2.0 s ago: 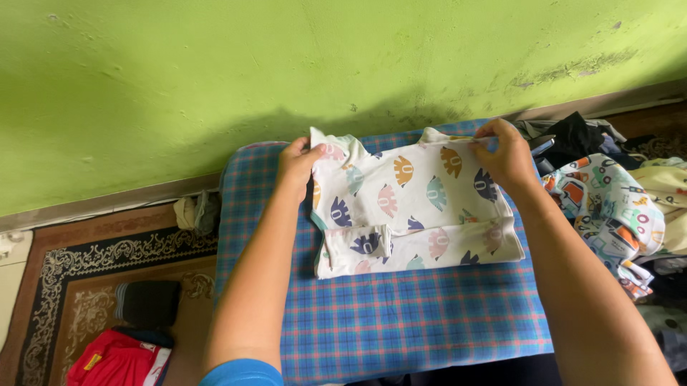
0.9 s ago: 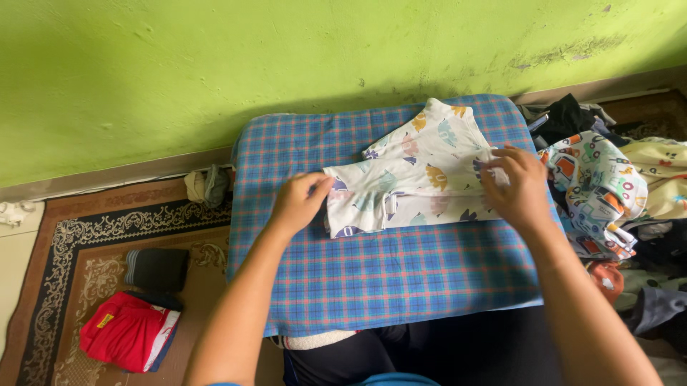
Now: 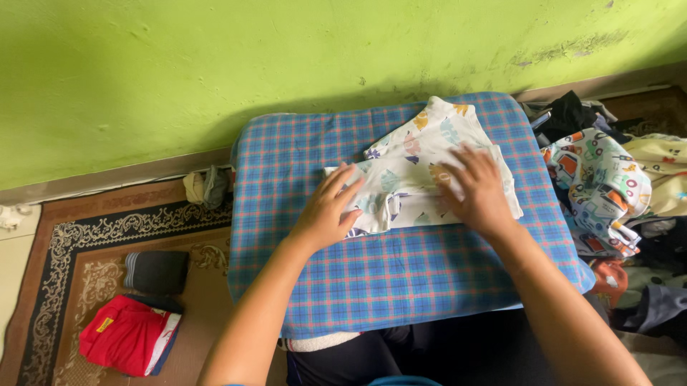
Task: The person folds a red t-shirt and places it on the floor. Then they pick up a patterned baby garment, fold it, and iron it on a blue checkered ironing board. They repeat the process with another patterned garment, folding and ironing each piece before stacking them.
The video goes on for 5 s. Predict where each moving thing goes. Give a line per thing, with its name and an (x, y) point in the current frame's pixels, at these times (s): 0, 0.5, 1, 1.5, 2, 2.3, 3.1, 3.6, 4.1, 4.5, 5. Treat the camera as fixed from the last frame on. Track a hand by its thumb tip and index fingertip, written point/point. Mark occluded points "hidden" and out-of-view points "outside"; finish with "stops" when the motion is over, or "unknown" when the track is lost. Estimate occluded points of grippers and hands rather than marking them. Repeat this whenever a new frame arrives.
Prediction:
white patterned baby shirt with teal collar: (416, 193) (422, 185) (432, 187) (433, 187) (421, 191) (436, 192) (438, 179) (413, 189) stops
dark gray clothes iron: (540, 121) (540, 121) (540, 121) (540, 121) (540, 121) (540, 121) (540, 121) (540, 121) (526, 132) (584, 86) (531, 91)
white vehicle-print baby garment: (599, 184) (599, 184) (599, 184) (599, 184) (599, 184) (599, 184) (599, 184) (628, 164) (606, 188) stops
left hand: (362, 212)/(363, 178) (347, 234)/(355, 206) (348, 202)/(345, 180) (338, 178)/(329, 173) (403, 216)/(409, 185) (408, 215)/(413, 194) (447, 223)/(434, 178) (485, 172)/(475, 139) (486, 177)/(476, 140) (489, 177)/(478, 141) (407, 157)/(408, 135)
right hand: (440, 184)/(442, 162) (383, 221)/(374, 214) (377, 173)/(380, 163) (375, 172)/(378, 159) (429, 169)/(433, 144) (491, 162)/(515, 139) (484, 171)/(508, 175) (559, 135)/(565, 131) (518, 151)/(530, 143) (580, 100)/(593, 100) (512, 92)/(538, 74)

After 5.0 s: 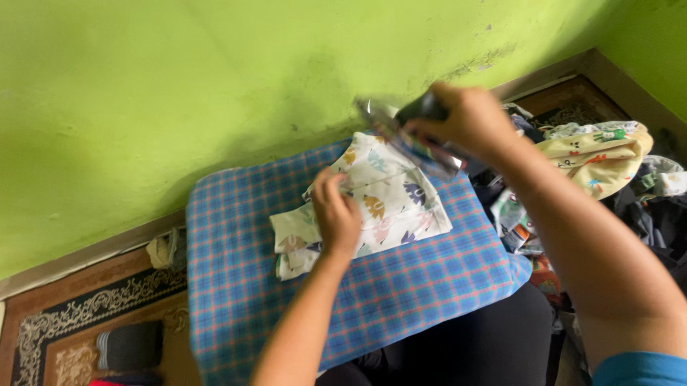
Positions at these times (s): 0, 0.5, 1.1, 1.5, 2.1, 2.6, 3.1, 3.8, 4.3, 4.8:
white patterned baby shirt with teal collar: (368, 220) (368, 220) (368, 220) (368, 220) (368, 220) (368, 220) (368, 220) (360, 227) (328, 230) (350, 222)
dark gray clothes iron: (416, 134) (365, 210) (370, 208) (423, 197) (380, 199) (399, 191) (442, 192) (381, 163) (378, 163) (379, 156)
left hand: (345, 196)/(341, 176) (308, 213)/(293, 196) (306, 213)/(292, 195) (306, 213)/(292, 195) (306, 216)/(293, 197) (323, 204)/(312, 181) (410, 213)/(407, 207) (450, 244)/(439, 225) (383, 220)/(374, 209) (387, 235)/(371, 202)
right hand: (414, 130)/(433, 111) (351, 198)/(365, 178) (361, 202)/(364, 174) (405, 181)/(423, 161) (361, 198)/(374, 174) (379, 178)/(397, 158) (425, 174)/(449, 157) (371, 169)/(364, 143) (365, 168)/(358, 132) (419, 196)/(443, 194)

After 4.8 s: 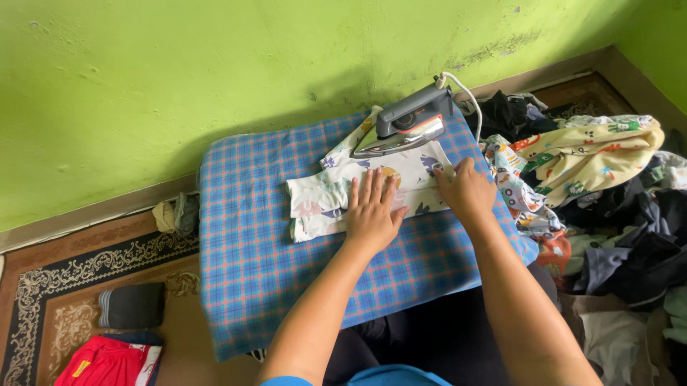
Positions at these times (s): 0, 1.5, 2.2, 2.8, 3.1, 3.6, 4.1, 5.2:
white patterned baby shirt with teal collar: (370, 193) (355, 200) (319, 197) (273, 201) (288, 211) (307, 229) (297, 231) (301, 140)
left hand: (406, 207)/(392, 174) (300, 204)/(292, 194) (334, 231)/(297, 187) (271, 175)/(317, 188) (285, 185)/(303, 179) (293, 204)/(285, 201) (310, 224)/(301, 215) (285, 147)/(299, 136)
right hand: (438, 172)/(461, 172) (335, 195)/(328, 176) (337, 207)/(353, 173) (309, 194)/(311, 178) (321, 246)/(301, 235) (352, 210)/(356, 200) (356, 204)/(364, 207) (395, 132)/(399, 109)

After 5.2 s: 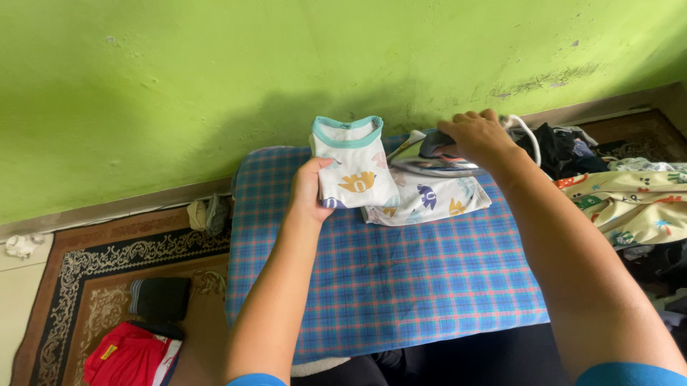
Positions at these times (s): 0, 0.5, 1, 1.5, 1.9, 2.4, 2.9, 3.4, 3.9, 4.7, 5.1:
white patterned baby shirt with teal collar: (354, 166) (465, 174) (443, 167) (443, 167) (443, 167) (443, 167) (443, 167) (443, 167) (387, 202) (388, 197) (389, 196)
white patterned baby shorts: (429, 195) (429, 195) (406, 194) (390, 195) (387, 191) (390, 191) (389, 190) (334, 205) (326, 198) (326, 198) (343, 204)
dark gray clothes iron: (442, 153) (521, 145) (452, 186) (431, 190) (443, 210) (446, 205) (504, 187) (482, 169) (497, 170) stops
left hand: (328, 158)/(342, 149) (421, 175)/(420, 161) (376, 171)/(367, 156) (374, 187)/(359, 189) (372, 180)/(359, 188) (371, 181)/(357, 188) (373, 179)/(360, 182) (316, 196)/(300, 193) (374, 195)/(364, 199) (365, 195)/(360, 189) (321, 199)/(305, 189)
right hand: (438, 153)/(444, 130) (517, 128)/(551, 126) (440, 169)/(463, 161) (424, 169)/(444, 160) (432, 192)/(452, 185) (437, 185)/(459, 176) (496, 159)/(529, 154) (470, 143)/(491, 121) (416, 201)/(423, 195) (415, 181)/(419, 178) (419, 180)/(424, 175)

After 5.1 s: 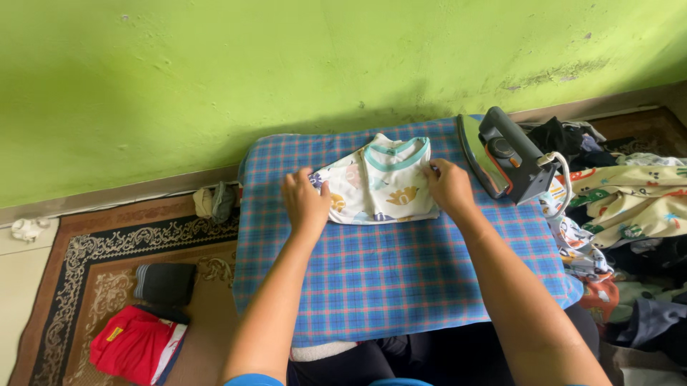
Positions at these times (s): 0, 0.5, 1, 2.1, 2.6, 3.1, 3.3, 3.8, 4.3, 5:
white patterned baby shirt with teal collar: (399, 180) (400, 183) (425, 164) (425, 164) (425, 164) (425, 164) (425, 164) (425, 164) (425, 164) (412, 189)
white patterned baby shorts: (349, 191) (358, 193) (389, 166) (374, 204) (374, 205) (385, 173) (403, 182) (415, 181) (394, 183) (389, 185)
dark gray clothes iron: (505, 155) (505, 155) (492, 146) (385, 183) (391, 191) (414, 210) (454, 201) (491, 163) (498, 88) (493, 115)
left hand: (327, 185)/(311, 176) (352, 175)/(337, 169) (414, 182)/(411, 166) (380, 218)/(374, 229) (374, 217)/(375, 223) (362, 177)/(360, 174) (383, 171)/(381, 165) (409, 162)/(410, 159) (361, 175)/(349, 165) (372, 171)/(373, 168)
right hand: (425, 168)/(430, 163) (427, 170)/(431, 156) (474, 139)/(479, 117) (359, 161)/(369, 140) (369, 172)/(380, 156) (396, 194)/(411, 175) (444, 176)/(464, 162) (483, 139)/(506, 127) (512, 83)/(540, 78) (526, 167)/(543, 166)

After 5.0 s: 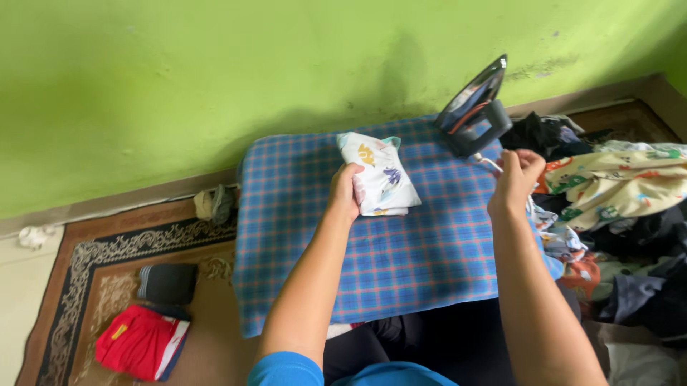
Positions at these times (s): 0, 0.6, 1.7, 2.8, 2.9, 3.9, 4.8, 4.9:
white patterned baby shirt with teal collar: (395, 174) (257, 183) (81, 327) (138, 327) (137, 323) (113, 324) hidden hidden
white patterned baby shorts: (376, 175) (257, 192) (93, 343) (137, 345) (134, 343) (100, 332) hidden hidden
pale yellow patterned baby garment: (620, 184) (620, 184) (620, 184) (620, 184) (620, 184) (620, 184) (600, 173) (584, 174)
left hand: (361, 165)/(362, 163) (258, 187)/(269, 176) (111, 357)/(94, 344) (143, 367)/(137, 372) (151, 360)/(142, 371) (302, 150)/(295, 135) (560, 180)/(566, 174) (554, 181)/(559, 177)
right hand: (504, 152)/(519, 151) (296, 152)/(279, 166) (124, 331)/(136, 303) (142, 324)/(138, 311) (143, 320)/(141, 306) (342, 129)/(340, 115) (619, 186)/(659, 186) (605, 176)/(623, 169)

